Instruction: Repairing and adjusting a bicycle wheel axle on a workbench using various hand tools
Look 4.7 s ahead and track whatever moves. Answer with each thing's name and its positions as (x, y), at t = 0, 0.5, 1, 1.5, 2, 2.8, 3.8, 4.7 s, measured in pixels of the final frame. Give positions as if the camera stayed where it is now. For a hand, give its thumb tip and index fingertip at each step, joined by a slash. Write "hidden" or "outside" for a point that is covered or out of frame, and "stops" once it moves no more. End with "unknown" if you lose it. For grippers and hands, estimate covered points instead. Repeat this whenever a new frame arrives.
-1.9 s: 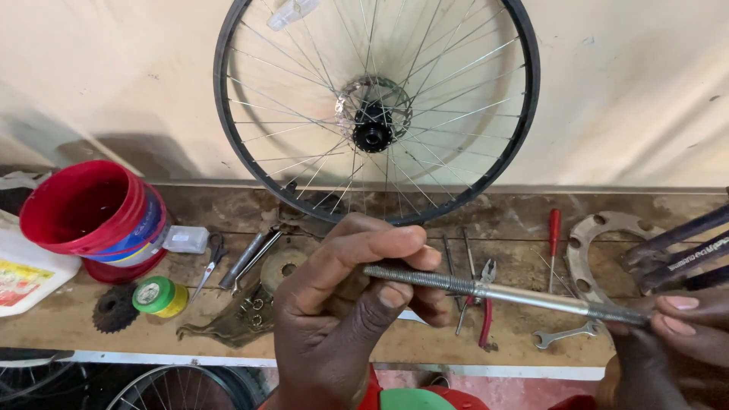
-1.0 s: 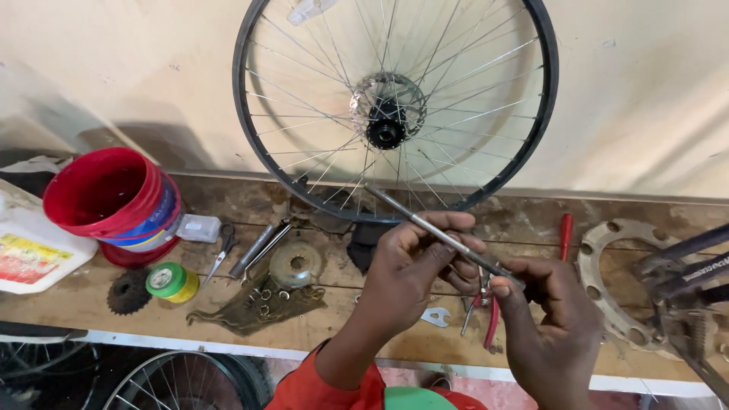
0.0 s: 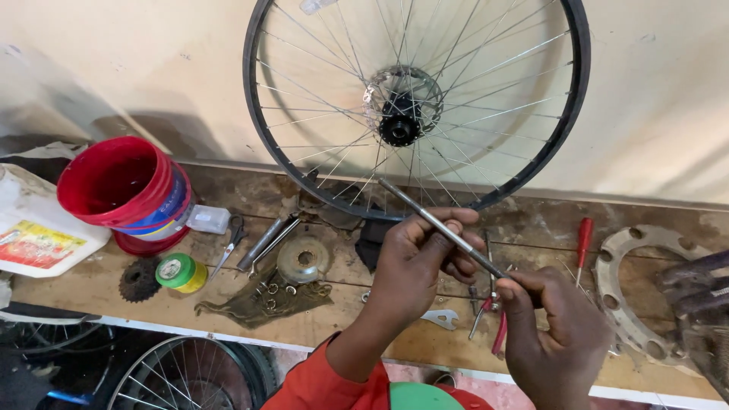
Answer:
bare silver threaded axle: (451, 236) (449, 233) (451, 232) (450, 232) (452, 233) (524, 288) hidden hidden
long dark axle with cone nut: (480, 275) (480, 275) (480, 275) (480, 275) (480, 275) (480, 275) (564, 238) (563, 278)
left hand: (456, 225)/(474, 218) (452, 219)/(470, 214) (454, 221)/(471, 215) (454, 220)/(470, 215) (452, 220)/(468, 213) (465, 284)/(458, 278) (571, 243)/(574, 231) (600, 296)/(628, 278)
right hand: (507, 280)/(505, 283) (492, 283)/(506, 263) (499, 278)/(501, 277) (505, 275)/(500, 292) (489, 282)/(499, 305) (554, 307)/(535, 319) (626, 289)/(545, 290) (578, 349)/(566, 323)

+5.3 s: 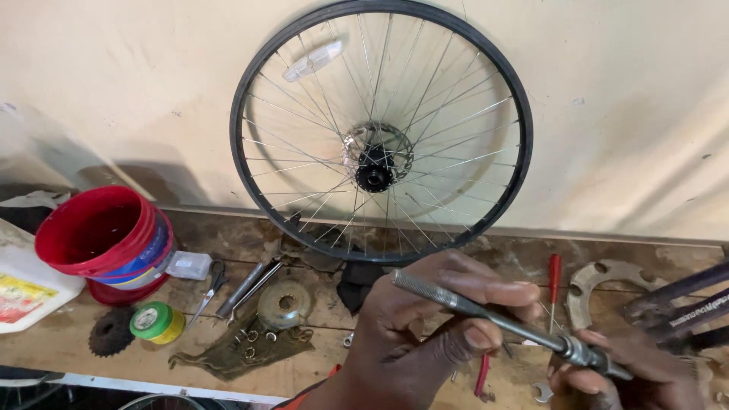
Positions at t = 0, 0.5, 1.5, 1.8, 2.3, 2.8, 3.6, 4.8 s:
bare silver threaded axle: hidden hidden hidden (484, 307) (486, 316) (512, 270) (489, 256) (511, 296)
long dark axle with cone nut: (513, 326) (520, 348) (438, 282) (424, 325) (448, 299) (461, 294) stops
left hand: (491, 321)/(522, 284) (500, 360)/(541, 306) (434, 271)/(447, 280) (426, 306)/(420, 317) (451, 307)/(441, 291) (518, 298)/(520, 302) (501, 274)/(512, 276) (509, 318)/(516, 310)
right hand: (580, 341)/(573, 353) (626, 343)/(597, 372) (482, 316)/(480, 340) (489, 347)/(494, 344) (501, 351)/(505, 349) (525, 317)/(531, 315) (526, 299)/(520, 298) (530, 278)/(523, 282)

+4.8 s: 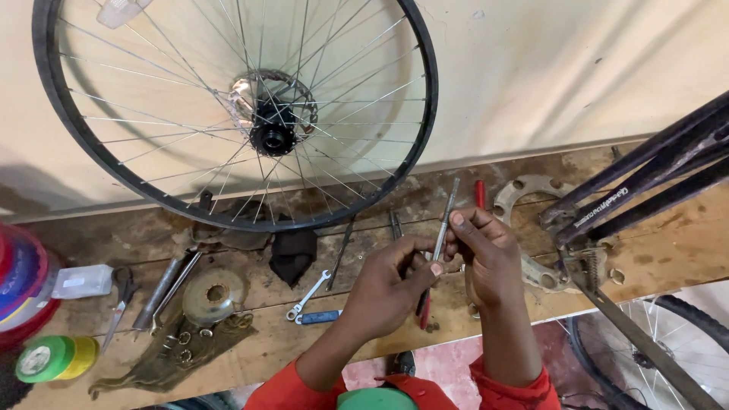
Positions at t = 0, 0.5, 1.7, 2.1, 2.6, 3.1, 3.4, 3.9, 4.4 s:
bare silver threaded axle: (440, 241) (434, 246) (436, 254) (454, 251) (485, 266) (498, 278) (500, 273) (493, 269) (497, 268)
red-handled pliers: (425, 302) (425, 302) (427, 281) (444, 303) (500, 330) (546, 345) (544, 325) (520, 327) (526, 322)
left hand: (439, 265)/(445, 255) (430, 265)/(435, 251) (430, 266)/(439, 255) (441, 266)/(452, 259) (475, 271)/(479, 268) (486, 281)/(495, 287) (481, 277)/(484, 275) stops
right hand: (455, 218)/(450, 224) (459, 231)/(450, 229) (413, 302)/(426, 290) (435, 303)/(434, 301) (476, 347)/(482, 331) (526, 357)/(524, 353) (526, 354)/(528, 348) (508, 351)/(507, 346) (517, 346)/(514, 336)

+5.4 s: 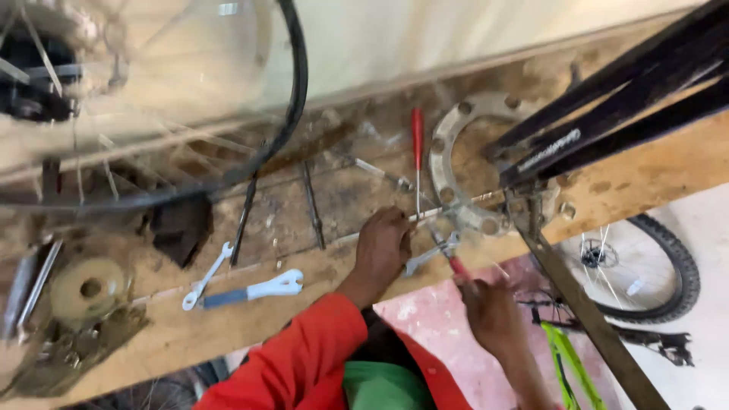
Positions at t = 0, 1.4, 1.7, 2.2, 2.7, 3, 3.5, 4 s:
bare silver threaded axle: (420, 216) (423, 220) (428, 232) (367, 200) (295, 200) (277, 212) (201, 220) (197, 235)
red-handled pliers: (453, 262) (446, 271) (492, 265) (397, 261) (358, 263) (352, 262) (343, 261) (343, 261)
left hand: (404, 256)/(412, 249) (408, 232)/(412, 222) (400, 262)/(413, 241) (352, 215)/(360, 210) (283, 232)/(297, 215) (264, 251)/(283, 231) (166, 248)/(203, 216) (133, 240)/(173, 217)
right hand: (470, 299)/(473, 306) (463, 302)/(450, 268) (498, 295)/(468, 312) (397, 287)/(413, 295) (352, 272)/(366, 255) (279, 304)/(288, 303) (269, 310)/(272, 314) (279, 302)/(299, 307)

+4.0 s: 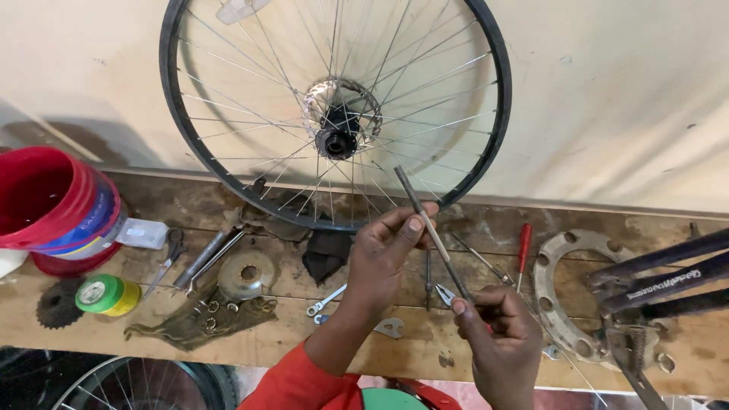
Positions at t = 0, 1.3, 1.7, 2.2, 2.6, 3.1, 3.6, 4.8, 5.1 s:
bare silver threaded axle: (433, 235) (433, 250) (431, 253) (411, 276) (316, 292) (236, 295) (203, 273) (287, 284) (276, 275)
translucent plastic spoke guard disc: (246, 274) (246, 274) (246, 274) (246, 274) (246, 274) (246, 274) (246, 274) (250, 259) (210, 213)
left hand: (420, 221)/(434, 218) (414, 236)/(428, 228) (417, 238)/(428, 223) (399, 261)/(414, 260) (294, 255)/(314, 268) (179, 227)/(192, 239) (189, 238)/(214, 253) (235, 261)/(235, 250) (193, 234)/(191, 231)
right hand: (457, 302)/(469, 311) (469, 307)/(486, 305) (463, 304)/(455, 303) (417, 309)/(408, 318) (339, 318)/(350, 340) (260, 325)/(258, 328) (264, 312)/(267, 327) (291, 302)/(288, 304) (283, 297)/(279, 300)

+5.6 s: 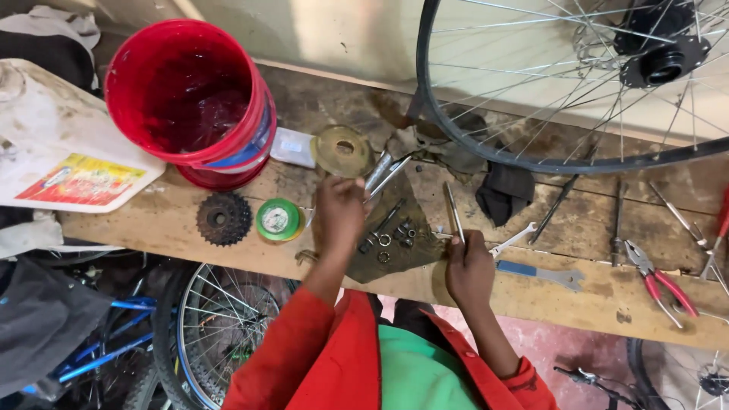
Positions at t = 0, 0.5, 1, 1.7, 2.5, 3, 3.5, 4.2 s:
short dark axle with cone and nuts: (383, 224) (383, 224) (386, 221) (424, 204) (480, 239) (481, 232) (453, 224) (418, 216)
left hand: (358, 180)/(348, 178) (381, 230)/(381, 223) (377, 246)/(370, 224) (404, 235)/(398, 225) (447, 255)/(441, 233) (448, 259)/(444, 237) (437, 235)/(444, 222) (427, 222)/(434, 218)
right hand: (457, 238)/(455, 238) (453, 248)/(462, 241) (436, 248)/(448, 239) (429, 239)/(423, 237) (448, 255)/(450, 237) (456, 253)/(455, 239) (449, 256)/(457, 248) (455, 249)/(446, 250)

